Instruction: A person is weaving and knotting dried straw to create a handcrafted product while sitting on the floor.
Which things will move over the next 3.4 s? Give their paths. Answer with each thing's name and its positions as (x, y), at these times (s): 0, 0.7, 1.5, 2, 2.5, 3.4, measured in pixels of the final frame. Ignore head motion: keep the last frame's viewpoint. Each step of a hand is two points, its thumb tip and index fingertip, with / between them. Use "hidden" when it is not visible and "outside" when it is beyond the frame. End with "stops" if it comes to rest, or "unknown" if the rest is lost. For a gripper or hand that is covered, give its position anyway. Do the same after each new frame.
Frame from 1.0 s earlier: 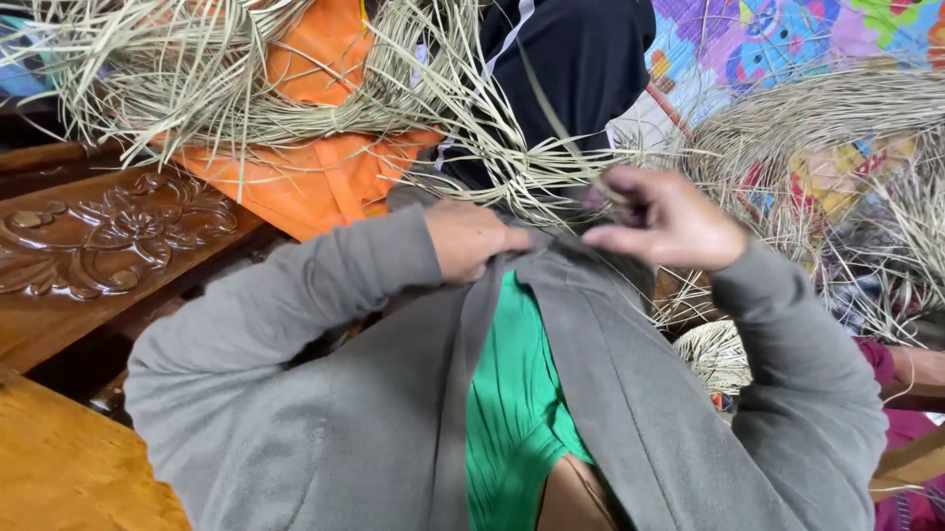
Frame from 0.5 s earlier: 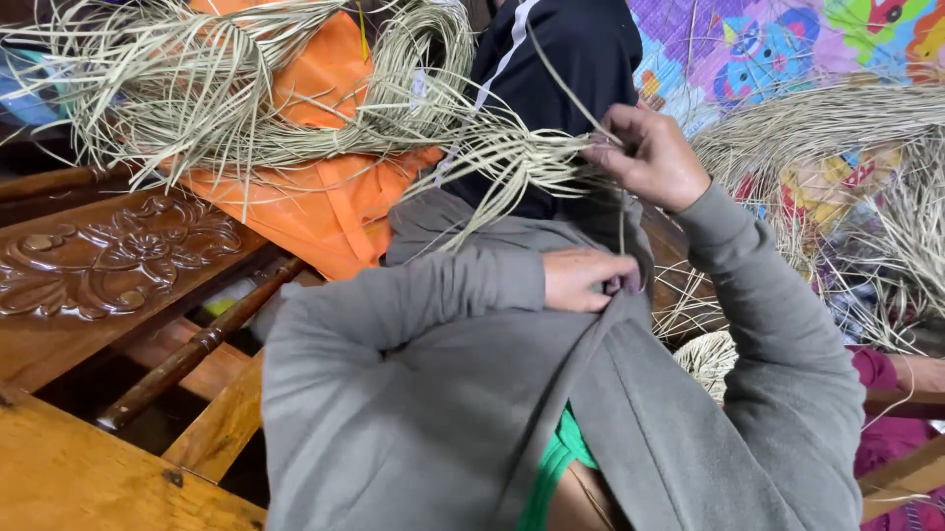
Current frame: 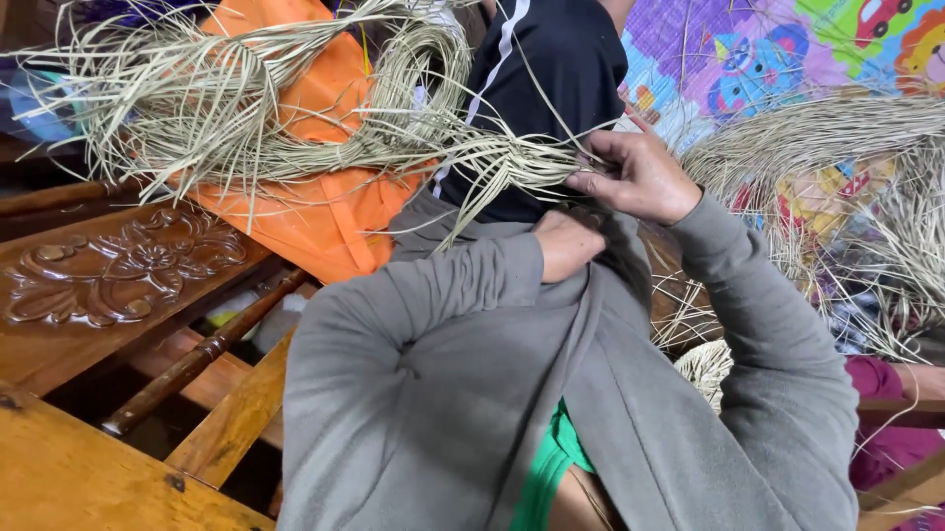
partly woven straw piece: (512, 159) (503, 172) (608, 193) (539, 195) (534, 200) (530, 199)
single straw strand: (555, 112) (527, 119) (853, 7) (783, 144) hidden hidden
left hand: (593, 247)/(591, 248) (575, 247)/(560, 253) (631, 166)/(641, 176) (474, 170)/(467, 169) (472, 179)/(466, 180) (516, 197)/(497, 208)
right hand: (571, 185)/(583, 179) (566, 214)/(584, 205) outside/(863, 148) unknown

